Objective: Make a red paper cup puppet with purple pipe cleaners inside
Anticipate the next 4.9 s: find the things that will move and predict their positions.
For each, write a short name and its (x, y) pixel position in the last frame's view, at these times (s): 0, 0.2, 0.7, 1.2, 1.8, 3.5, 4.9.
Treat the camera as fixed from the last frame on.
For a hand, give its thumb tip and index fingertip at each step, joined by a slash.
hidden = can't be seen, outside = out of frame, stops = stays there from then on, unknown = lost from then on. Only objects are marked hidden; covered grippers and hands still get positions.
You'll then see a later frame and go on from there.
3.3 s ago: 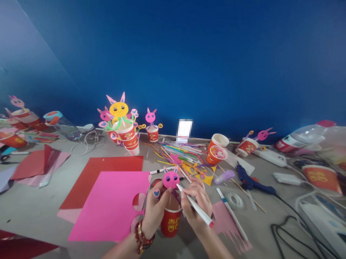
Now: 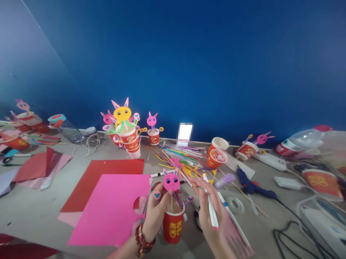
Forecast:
red cup puppet with pink bunny head: (173, 217) (173, 219) (180, 221) (181, 224) (181, 218) (113, 147) (115, 145)
white marker with red end: (211, 209) (207, 214) (199, 223) (197, 223) (200, 219) (200, 217) (200, 217)
left hand: (173, 189)/(174, 186) (171, 189)/(172, 183) (177, 207)/(175, 186) (186, 243)/(176, 196) (182, 231)/(177, 195) (121, 151)/(116, 146) (121, 151)/(111, 144)
right hand: (201, 191)/(196, 183) (192, 207)/(196, 189) (183, 220)/(195, 199) (180, 221)/(191, 196) (184, 217)/(192, 196) (188, 211)/(190, 194) (188, 211)/(190, 195)

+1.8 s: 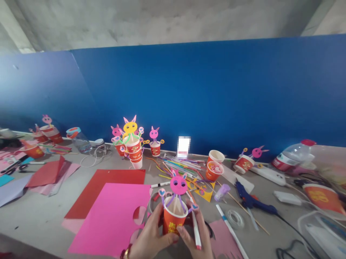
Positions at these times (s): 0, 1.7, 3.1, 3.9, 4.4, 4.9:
red cup puppet with pink bunny head: (175, 214) (120, 155) (122, 154) (123, 157) stops
white marker with red end: (196, 227) (197, 224) (196, 224) (212, 246) (199, 238) (192, 238)
red marker cap: (156, 198) (156, 198) (156, 198) hidden hidden (171, 206)
left hand: (178, 237)/(174, 203) (125, 161)/(121, 156) (125, 161)/(116, 154) (168, 194)/(170, 196) (158, 200)/(162, 200) (171, 199)/(170, 201)
right hand: (181, 225)/(188, 204) (185, 218)/(187, 203) (185, 219)/(187, 203) (204, 230)/(202, 230) (191, 226)/(189, 226) (184, 226)/(182, 227)

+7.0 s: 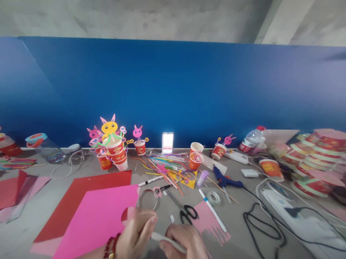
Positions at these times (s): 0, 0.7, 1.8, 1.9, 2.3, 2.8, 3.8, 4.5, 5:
white marker with red end: (164, 240) (201, 207) (213, 186) stops
pink paper cutout scrap: (157, 192) (157, 192) (157, 192) (157, 192) (157, 192) (157, 192) (158, 193) (146, 173) (167, 207)
white marker with black bands: (150, 181) (150, 181) (150, 181) (150, 181) (150, 181) (150, 181) (150, 181) (150, 181) (159, 183)
left hand: (153, 221)/(156, 236) (156, 217)/(155, 221) (157, 229)/(158, 237) (158, 227)/(159, 235) (167, 217)/(169, 223) (180, 219)/(180, 211) (158, 188)/(160, 190) (147, 172)/(150, 171) (159, 185)/(163, 183)
right hand: (159, 239)/(170, 251) (208, 215)/(204, 214) (223, 189)/(223, 194) (220, 198)/(222, 205) (184, 200)/(185, 219) (175, 206)/(183, 223) (177, 213)/(174, 211) (170, 186)/(165, 181) (172, 187)/(168, 184)

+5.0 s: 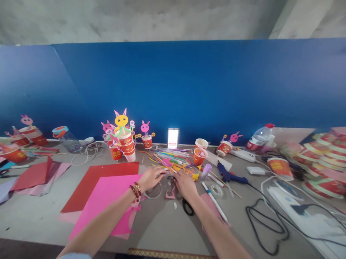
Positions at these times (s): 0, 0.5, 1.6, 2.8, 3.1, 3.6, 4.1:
white marker with black bands: (164, 172) (154, 171) (156, 169) stops
left hand: (164, 175)/(168, 174) (168, 178)/(171, 178) (180, 185)/(181, 187) (171, 180)/(178, 179) (173, 182)/(180, 181) (166, 184)/(175, 179) (160, 201)/(164, 180)
right hand: (176, 178)/(173, 176) (182, 173)/(179, 173) (184, 175)/(180, 175) (184, 173)/(181, 173) (184, 173)/(182, 173) (181, 175)/(179, 175) (177, 177)/(175, 175)

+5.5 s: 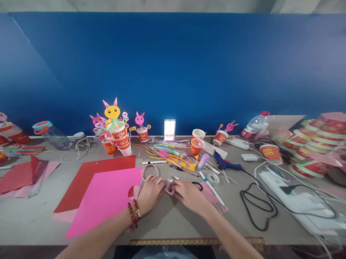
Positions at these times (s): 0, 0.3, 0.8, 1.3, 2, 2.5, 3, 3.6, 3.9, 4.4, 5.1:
pink paper cutout scrap: (170, 188) (169, 185) (169, 183) (187, 158) (198, 143) hidden hidden hidden hidden hidden hidden
left hand: (165, 188)/(166, 189) (165, 188)/(166, 189) (164, 186)/(167, 187) (162, 186)/(166, 187) (161, 184)/(165, 186) (161, 183)/(165, 184) (161, 182)/(165, 183) (159, 182)/(164, 183) (159, 182)/(164, 183) (160, 182)/(165, 181) (167, 165)/(170, 154)
right hand: (174, 192)/(170, 191) (174, 188)/(171, 191) (172, 183)/(169, 186) (186, 161)/(182, 162) (199, 141)/(194, 142) (201, 138)/(197, 137) (171, 185)/(169, 186) (193, 144)/(191, 148) (201, 140)/(199, 141) (204, 133)/(199, 130) (169, 167)/(161, 162)

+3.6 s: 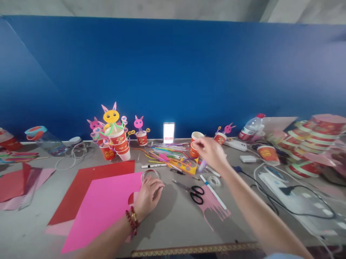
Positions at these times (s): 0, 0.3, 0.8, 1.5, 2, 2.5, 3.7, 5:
black-handled scissors: (193, 192) (193, 192) (193, 192) (193, 192) (193, 192) (193, 192) (193, 192) (177, 180)
red paper cup: (197, 137) (197, 137) (197, 137) (197, 137) hidden hidden (167, 192) hidden
left hand: (160, 188)/(165, 188) (160, 187)/(165, 189) (160, 188)/(166, 187) (168, 170)/(170, 158) (161, 175)/(165, 165) (154, 186)/(155, 182) (173, 205)/(169, 187) unknown
right hand: (193, 148)/(190, 151) (200, 143)/(198, 143) (203, 135)/(198, 133) (169, 173)/(162, 167) (191, 142)/(188, 139) unknown

